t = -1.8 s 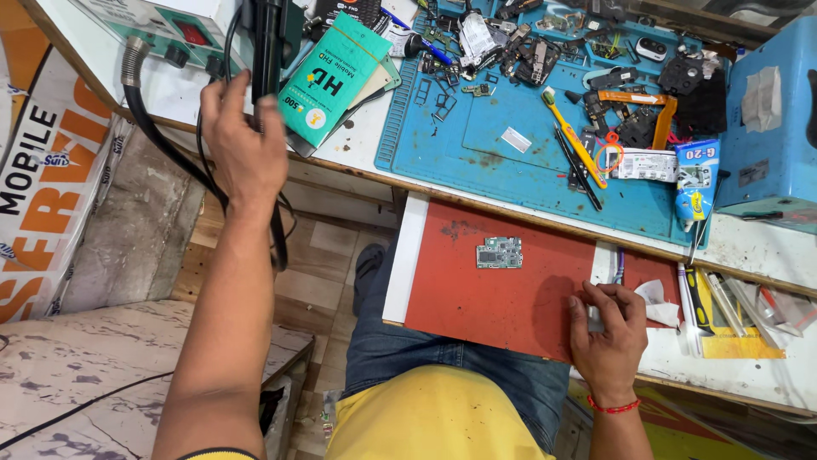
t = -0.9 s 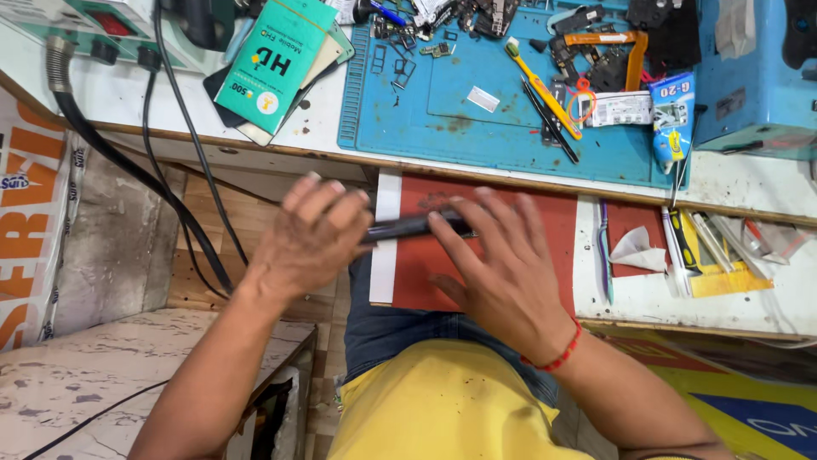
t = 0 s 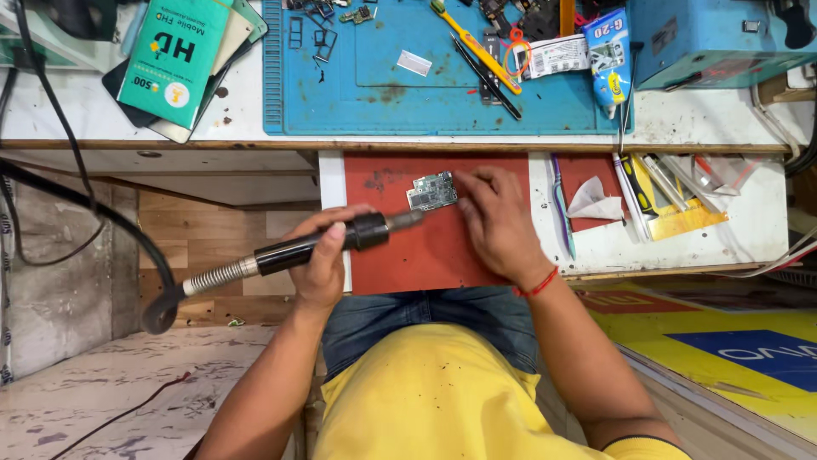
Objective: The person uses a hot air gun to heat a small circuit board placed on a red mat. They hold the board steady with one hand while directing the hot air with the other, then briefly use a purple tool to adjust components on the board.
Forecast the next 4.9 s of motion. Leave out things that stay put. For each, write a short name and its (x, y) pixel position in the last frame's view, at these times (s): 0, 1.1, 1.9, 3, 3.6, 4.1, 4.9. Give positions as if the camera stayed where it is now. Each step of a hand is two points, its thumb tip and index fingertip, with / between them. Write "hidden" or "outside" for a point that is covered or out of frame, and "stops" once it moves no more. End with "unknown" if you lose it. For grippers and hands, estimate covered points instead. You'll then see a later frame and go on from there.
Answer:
black hot air gun: (319, 245) (345, 250) (326, 250) (337, 241) (346, 245) (334, 239) (363, 241)
left hand: (330, 225)/(346, 210) (359, 225)/(366, 214) (353, 231)/(359, 219) (362, 234)/(366, 215) (362, 223)/(366, 209) (360, 222)/(362, 207) (390, 228)/(384, 203)
right hand: (457, 198)/(454, 164) (449, 206)/(447, 162) (447, 215)/(436, 174) (442, 208)/(431, 167) (454, 203)/(446, 165) (471, 201)/(458, 164) (466, 200)/(467, 155)

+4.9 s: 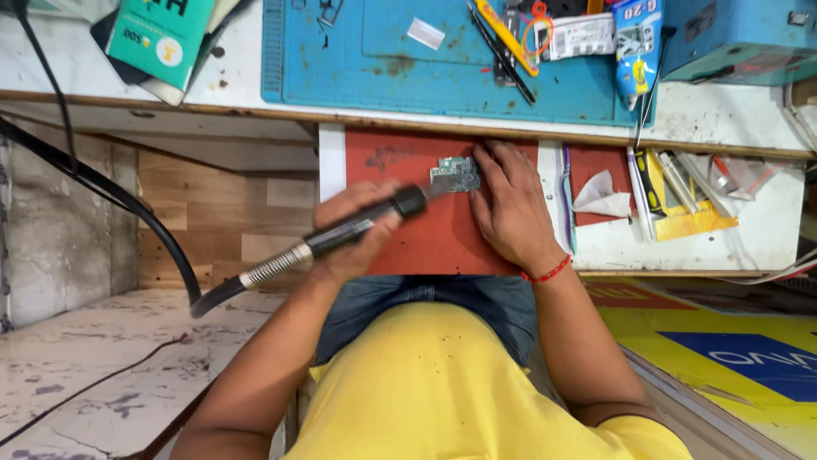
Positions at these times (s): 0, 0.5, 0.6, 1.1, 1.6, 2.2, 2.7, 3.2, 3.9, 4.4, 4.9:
black hot air gun: (365, 222) (368, 227) (356, 216) (358, 216) (359, 223) (357, 210) (354, 204) (351, 211) (359, 218) (365, 227) (363, 225)

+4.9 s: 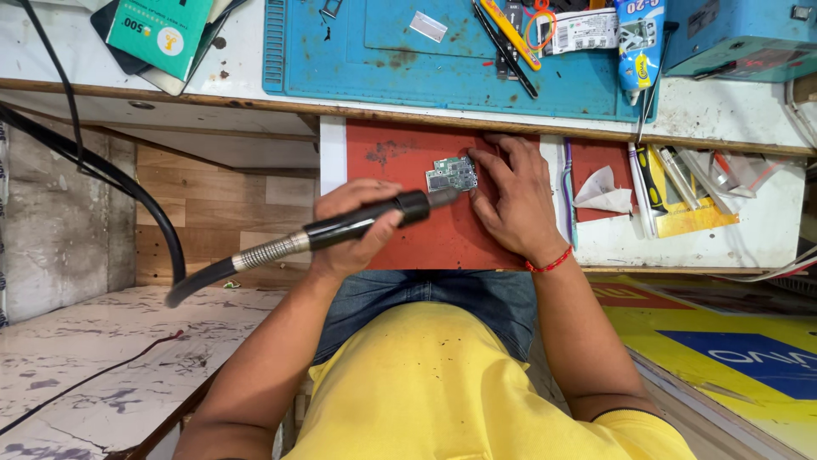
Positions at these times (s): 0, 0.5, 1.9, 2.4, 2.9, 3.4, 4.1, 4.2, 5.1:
black hot air gun: (366, 221) (362, 211) (366, 222) (355, 215) (351, 217) (344, 223) (346, 209) (362, 224) (360, 226)
left hand: (394, 210)/(390, 188) (394, 209)/(387, 187) (391, 209)/(388, 186) (388, 203)/(383, 181) (387, 209)/(379, 189) (380, 218)/(375, 196) (383, 205)/(375, 182) (390, 212)/(385, 188) (384, 211)/(378, 191)

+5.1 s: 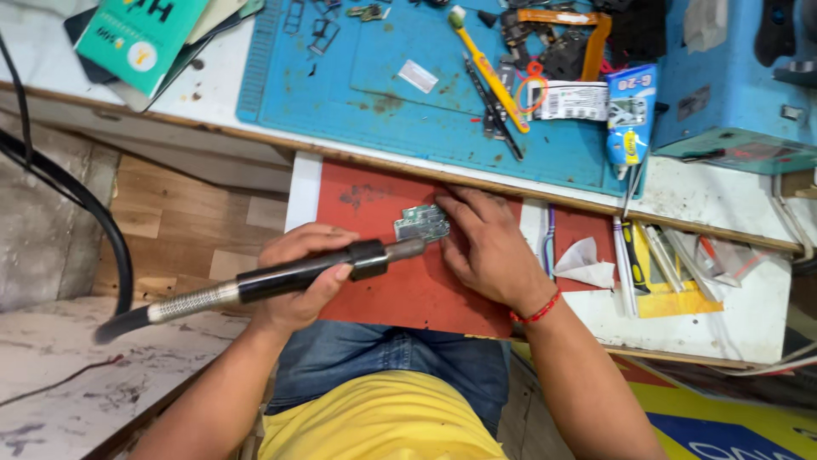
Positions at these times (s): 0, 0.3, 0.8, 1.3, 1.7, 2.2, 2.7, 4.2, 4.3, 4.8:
black hot air gun: (313, 272) (297, 254) (309, 267) (292, 271) (298, 273) (298, 264) (302, 262) (310, 275) (298, 254) (299, 250)
left hand: (341, 258)/(339, 235) (332, 242)/(328, 221) (346, 268)/(342, 242) (332, 259)/(325, 238) (335, 261)/(330, 236) (343, 260)/(335, 234) (345, 262)/(341, 236) (341, 262)/(336, 237) (339, 249)/(332, 226) (339, 252)/(334, 225)
right hand: (447, 241)/(440, 196) (445, 242)/(442, 199) (445, 251)/(442, 208) (433, 248)/(420, 205) (441, 249)/(421, 202) (440, 252)/(427, 203) (442, 246)/(438, 205) (450, 248)/(455, 198) stops

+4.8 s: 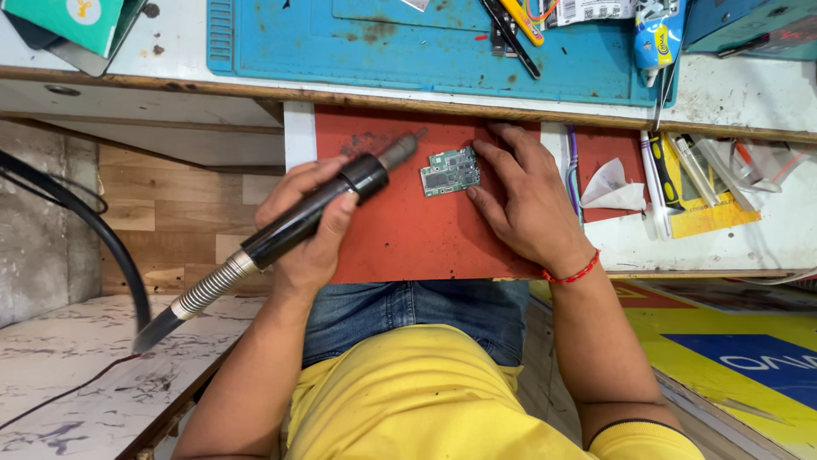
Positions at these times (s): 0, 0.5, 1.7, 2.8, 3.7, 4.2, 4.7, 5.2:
black hot air gun: (315, 212) (324, 223) (324, 221) (336, 232) (330, 250) (319, 245) (312, 237) (317, 234)
small green circuit board: (451, 172) (450, 177) (455, 166) (444, 177) (437, 190) (444, 181) (450, 179) (436, 185)
left hand: (359, 209)/(348, 181) (370, 217)/(358, 188) (373, 214)/(358, 185) (372, 217)/(359, 192) (358, 223)/(351, 206) (351, 220)/(341, 200) (350, 216)/(340, 196) (364, 223)/(351, 196)
right hand: (472, 190)/(478, 141) (473, 195)/(474, 144) (475, 189)/(485, 142) (471, 195)/(470, 148) (462, 204)/(429, 159) (468, 202)/(453, 153) (473, 199)/(458, 152) (459, 205)/(441, 161)

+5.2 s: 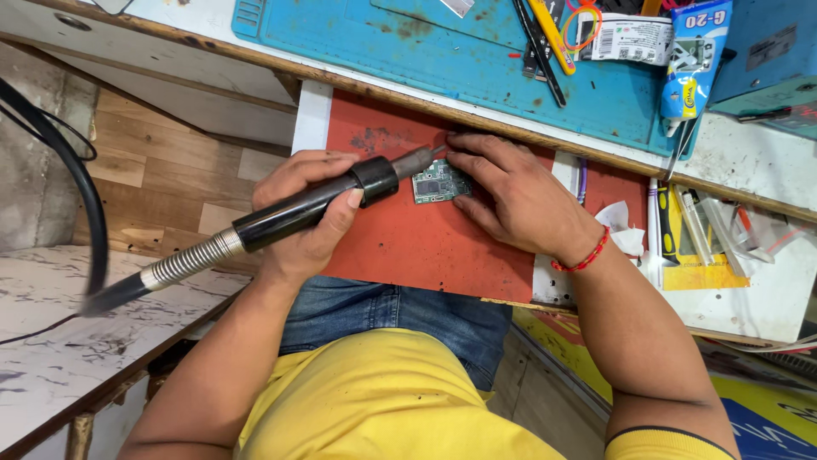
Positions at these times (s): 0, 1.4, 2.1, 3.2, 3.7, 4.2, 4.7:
black hot air gun: (314, 206) (317, 203) (318, 201) (328, 214) (322, 204) (305, 199) (304, 191)
small green circuit board: (442, 181) (445, 179) (444, 177) (444, 175) (469, 180) (462, 184) (461, 184)
left hand: (364, 203)/(355, 174) (368, 205)/(360, 179) (367, 202)/(359, 174) (373, 204)/(364, 176) (370, 197)/(361, 169) (350, 192)/(342, 166) (350, 188)/(345, 164)
right hand: (461, 206)/(451, 157) (471, 201)/(461, 150) (468, 197)/(462, 151) (470, 196)/(464, 150) (490, 208)/(496, 159) stops

